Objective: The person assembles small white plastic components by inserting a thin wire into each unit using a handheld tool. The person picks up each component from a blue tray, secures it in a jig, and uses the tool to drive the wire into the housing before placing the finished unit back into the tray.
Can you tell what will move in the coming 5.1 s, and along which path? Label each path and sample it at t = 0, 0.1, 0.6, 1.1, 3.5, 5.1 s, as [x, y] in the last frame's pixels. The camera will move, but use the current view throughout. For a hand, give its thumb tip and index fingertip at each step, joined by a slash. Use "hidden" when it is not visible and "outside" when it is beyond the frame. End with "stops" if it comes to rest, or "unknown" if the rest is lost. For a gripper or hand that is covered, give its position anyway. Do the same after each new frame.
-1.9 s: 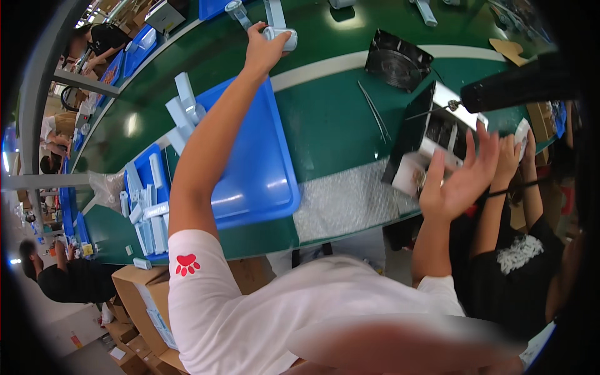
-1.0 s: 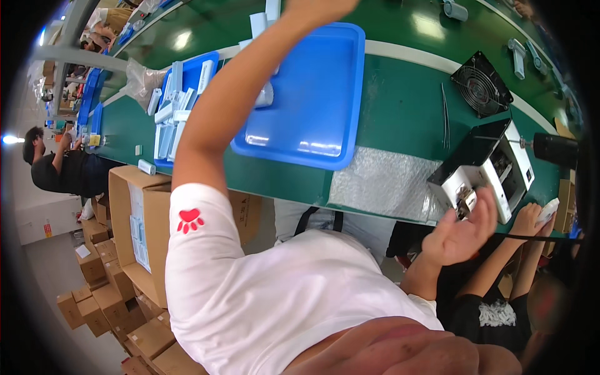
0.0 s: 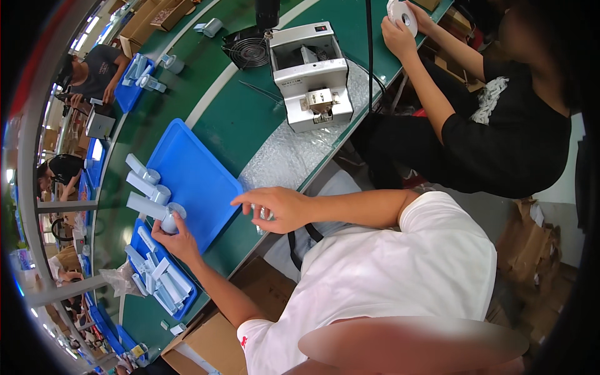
black electric screwdriver: [267, 11] [267, 11] [267, 11] [267, 11] hidden [310, 67]
pale blue plastic housing: [157, 213] [165, 204] [264, 147] [259, 160] [301, 147] [290, 142]
left hand: [177, 211]/[160, 216] [187, 210]/[167, 212] [287, 175]/[244, 148] [247, 167]/[252, 150] [277, 157]/[285, 153] [271, 157]/[279, 146]
right hand: [258, 223]/[235, 206] [252, 215]/[228, 194] [274, 174]/[268, 145] [278, 181]/[264, 157] unknown

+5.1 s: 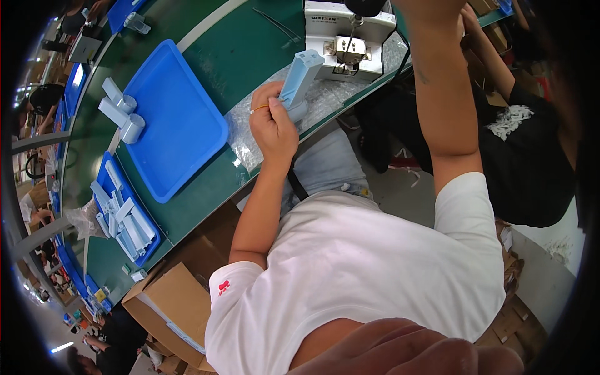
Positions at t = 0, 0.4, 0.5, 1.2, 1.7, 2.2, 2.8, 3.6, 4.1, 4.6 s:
black electric screwdriver: [366, 7] [350, 9] [343, 11] [313, 19] [375, 16] outside outside outside outside outside
pale blue plastic housing: [297, 86] [306, 83] [304, 84] [292, 98] [289, 88] [292, 88] [277, 107] [283, 101] [287, 106] [285, 106]
left hand: [272, 98]/[283, 88] [279, 98]/[290, 91] [279, 98]/[289, 92] [277, 103]/[288, 94] [265, 99]/[273, 88] [269, 99]/[280, 89] [253, 103]/[259, 97] [261, 101]/[268, 94] [259, 102]/[260, 90] [262, 100]/[270, 101]

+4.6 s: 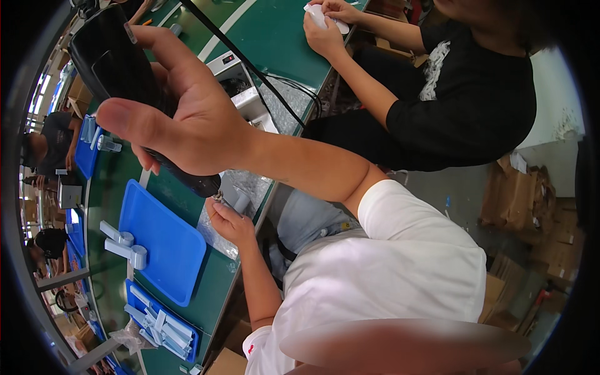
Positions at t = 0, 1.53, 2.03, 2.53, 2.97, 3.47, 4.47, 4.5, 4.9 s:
black electric screwdriver: [141, 94] hidden [203, 119] [174, 44] [166, 43] [233, 31] [168, 54] stops
pale blue plastic housing: [235, 198] [241, 176] [248, 179] [205, 181] [108, 157] hidden hidden hidden hidden
pale blue plastic housing: [127, 252] [127, 252] [127, 252] [127, 252] [127, 252] [127, 252] [180, 204] [184, 199] [205, 183]
left hand: [215, 203]/[223, 199] [226, 196]/[233, 187] [230, 198]/[235, 187] [186, 200]/[198, 193] [106, 167]/[109, 162] [93, 198]/[84, 199] [202, 223]/[179, 217] [208, 218]/[184, 212] [220, 210]/[203, 199]

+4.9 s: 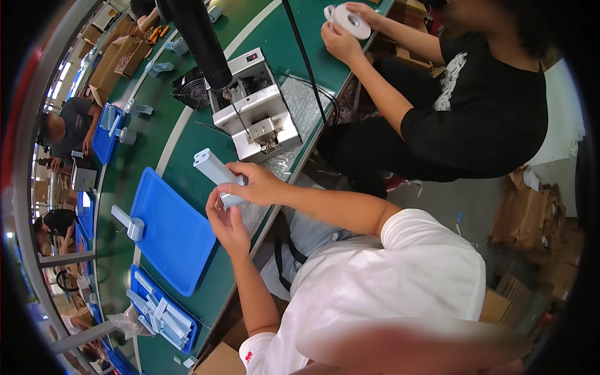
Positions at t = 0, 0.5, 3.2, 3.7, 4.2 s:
pale blue plastic housing: [220, 178] [222, 190] [283, 154] stops
left hand: [234, 204]/[217, 192] [212, 206]/[217, 205] [236, 187]/[238, 196] stops

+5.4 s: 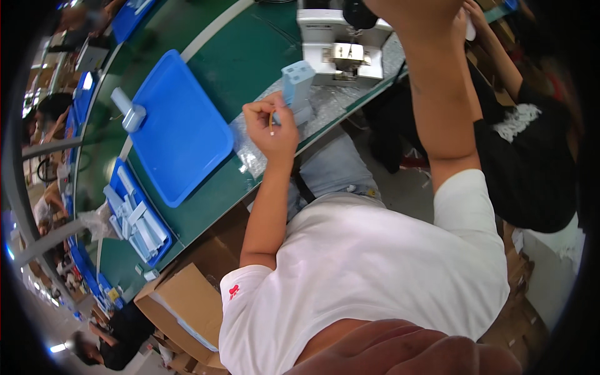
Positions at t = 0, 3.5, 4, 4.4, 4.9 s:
black electric screwdriver: [359, 12] hidden hidden hidden outside
pale blue plastic housing: [297, 91] [317, 90] [317, 90] [319, 90] [293, 81]
left hand: [276, 102]/[271, 111] [290, 107]/[298, 98] [290, 106]/[298, 97] [286, 106]/[295, 97] [280, 102]/[281, 89]

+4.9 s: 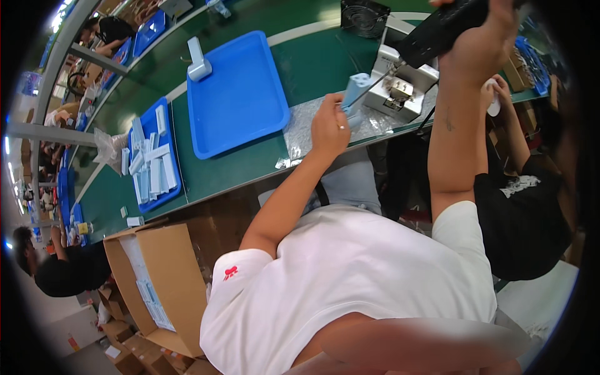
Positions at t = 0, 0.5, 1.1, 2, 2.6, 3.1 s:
black electric screwdriver: [448, 28] [415, 31] [445, 28] stops
pale blue plastic housing: [353, 97] [290, 90] [269, 2] hidden hidden hidden
left hand: [338, 108]/[342, 99] [279, 89]/[289, 84] outside/[266, 0] [258, 22]/[241, 5] [206, 68]/[182, 71] [200, 65]/[184, 65]

